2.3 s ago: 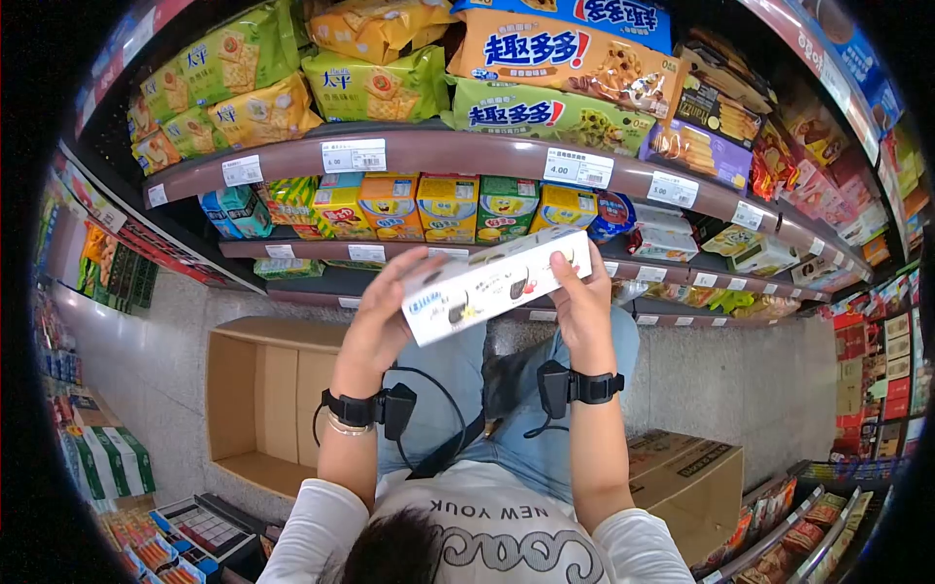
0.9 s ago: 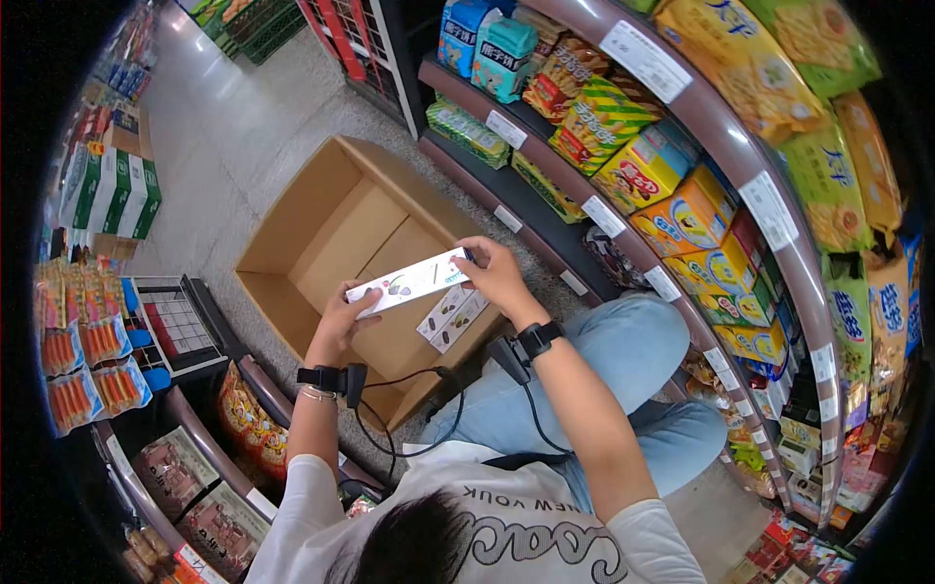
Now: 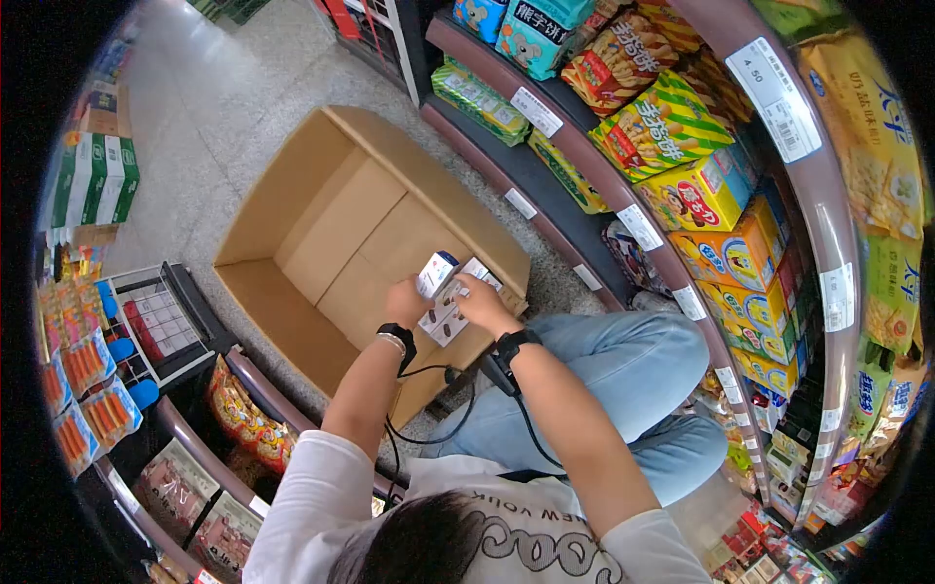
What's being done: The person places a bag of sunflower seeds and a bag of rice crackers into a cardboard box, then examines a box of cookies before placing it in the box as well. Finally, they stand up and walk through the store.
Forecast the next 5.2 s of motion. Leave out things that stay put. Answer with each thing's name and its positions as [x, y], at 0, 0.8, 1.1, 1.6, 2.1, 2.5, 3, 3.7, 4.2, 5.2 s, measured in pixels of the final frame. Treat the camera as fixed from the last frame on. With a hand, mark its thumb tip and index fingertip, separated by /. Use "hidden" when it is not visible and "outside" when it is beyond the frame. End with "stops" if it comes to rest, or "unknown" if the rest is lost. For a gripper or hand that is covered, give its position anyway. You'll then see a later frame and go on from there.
left hand: [430, 303]/[421, 282] [418, 294]/[416, 284] [412, 298]/[412, 288] [439, 249]/[443, 237] [840, 485]/[855, 470] unknown
right hand: [456, 295]/[457, 277] [457, 298]/[451, 289] [481, 264]/[474, 258] [550, 282]/[550, 267] [840, 501]/[849, 491] unknown

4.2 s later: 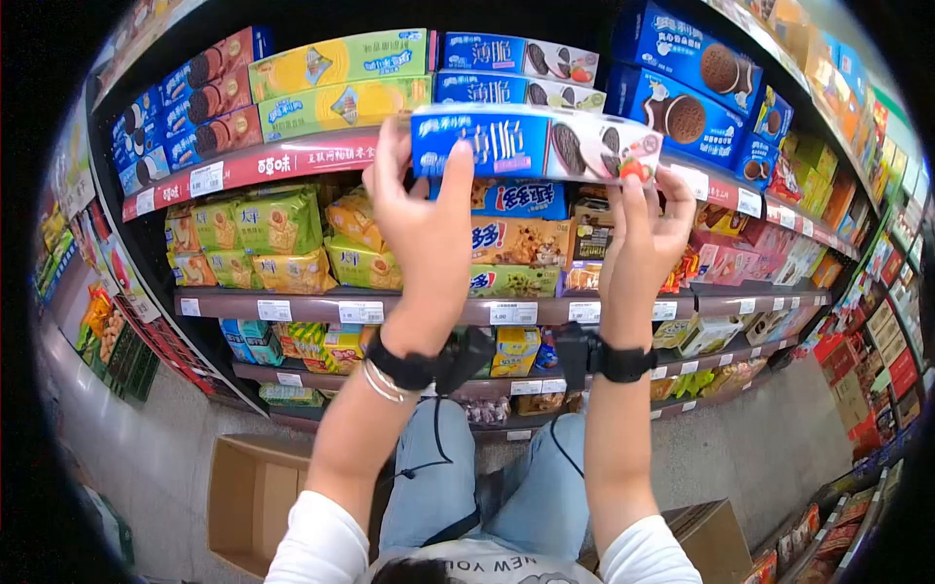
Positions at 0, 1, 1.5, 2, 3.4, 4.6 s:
strawberry Oreo thins box: [538, 145] [477, 382] [473, 389] [468, 386] [408, 411] [298, 489]
left hand: [464, 147]/[400, 119] [408, 368]/[411, 362] [400, 368]/[414, 363] [475, 388]/[460, 374] [349, 404]/[355, 391] [307, 505]/[299, 503]
right hand: [630, 179]/[661, 171] [538, 379]/[539, 365] [526, 392]/[527, 377] [470, 416]/[491, 391] [462, 412]/[467, 393] [305, 476]/[307, 471]

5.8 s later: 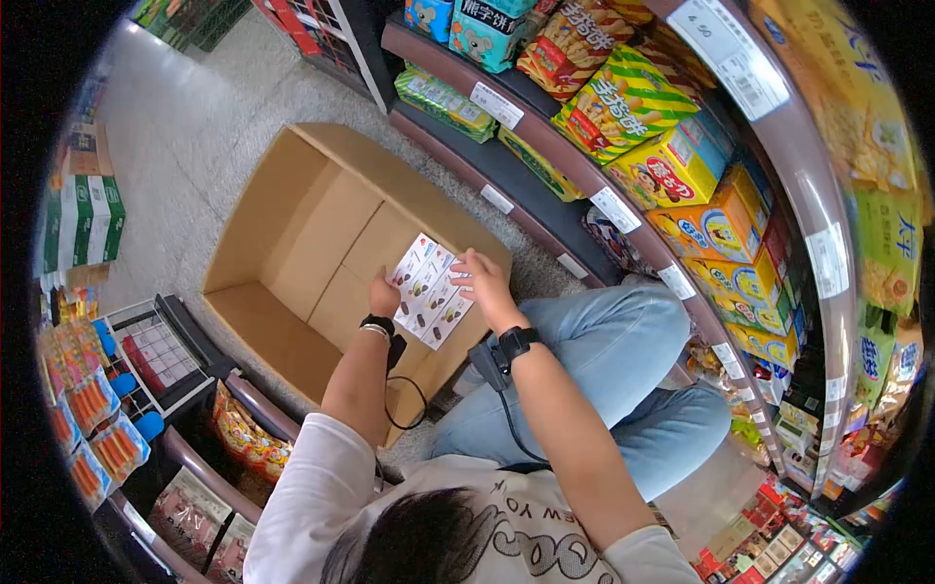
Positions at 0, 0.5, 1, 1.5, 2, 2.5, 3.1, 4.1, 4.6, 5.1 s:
strawberry Oreo thins box: [409, 267] [405, 271] [424, 290] stops
left hand: [392, 282]/[385, 267] [388, 305]/[386, 288] [461, 273]/[467, 255] [872, 481]/[891, 462] unknown
right hand: [469, 249]/[457, 257] [513, 256]/[493, 256] [610, 310]/[600, 293] [856, 502]/[864, 491] unknown

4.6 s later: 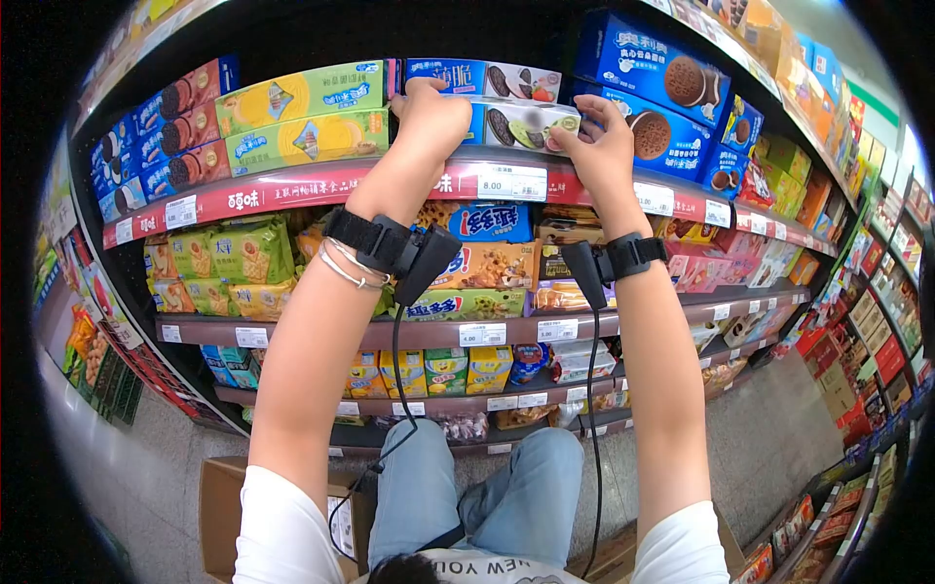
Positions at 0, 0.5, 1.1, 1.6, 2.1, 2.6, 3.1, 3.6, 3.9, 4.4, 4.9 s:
green-cream Oreo thins box: [488, 126] [491, 112] [528, 306] [497, 407] [485, 416] [480, 420] [492, 414] [488, 429] [482, 430] [476, 426] [458, 434]
left hand: [457, 105]/[431, 88] [453, 110]/[438, 80] [418, 283]/[428, 253] [424, 387]/[434, 376] [415, 388]/[430, 378] [448, 395]/[433, 384] [511, 444]/[484, 407] [451, 426]/[451, 413] [434, 409]/[444, 405] [425, 414]/[435, 408] [400, 415]/[404, 412]
right hand: [553, 130]/[576, 103] [555, 106]/[581, 84] [618, 330]/[634, 298] [565, 407]/[564, 390] [554, 416]/[548, 399] [526, 433]/[519, 413] [510, 432]/[506, 412] [543, 416]/[546, 406] [537, 421]/[536, 412] [525, 427]/[521, 423] [506, 429]/[505, 420]

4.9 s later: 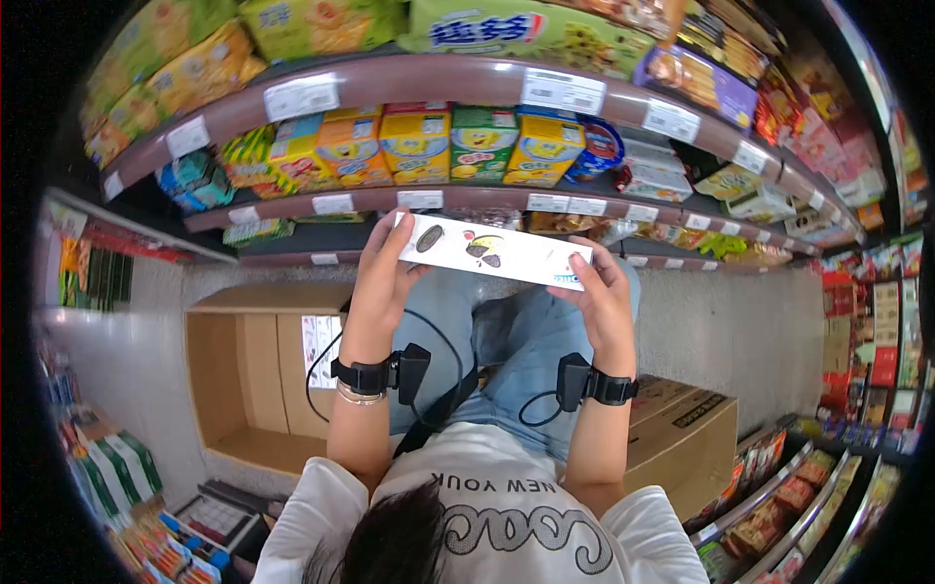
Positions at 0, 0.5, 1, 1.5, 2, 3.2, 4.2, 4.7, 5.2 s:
green-cream Oreo thins box: [494, 251] [231, 346] [232, 407] [324, 405] [338, 396] hidden hidden hidden hidden
left hand: [405, 219]/[413, 211] [202, 350]/[213, 330] [228, 402]/[230, 397] [318, 400]/[317, 404] [334, 395]/[335, 394] [295, 264]/[299, 245] [293, 283]/[299, 261] unknown
right hand: [575, 258]/[571, 240] [299, 320]/[307, 299] [269, 395]/[275, 386] [283, 351]/[289, 352] [289, 336]/[296, 338] [350, 235]/[348, 225] [762, 350]/[758, 332] unknown

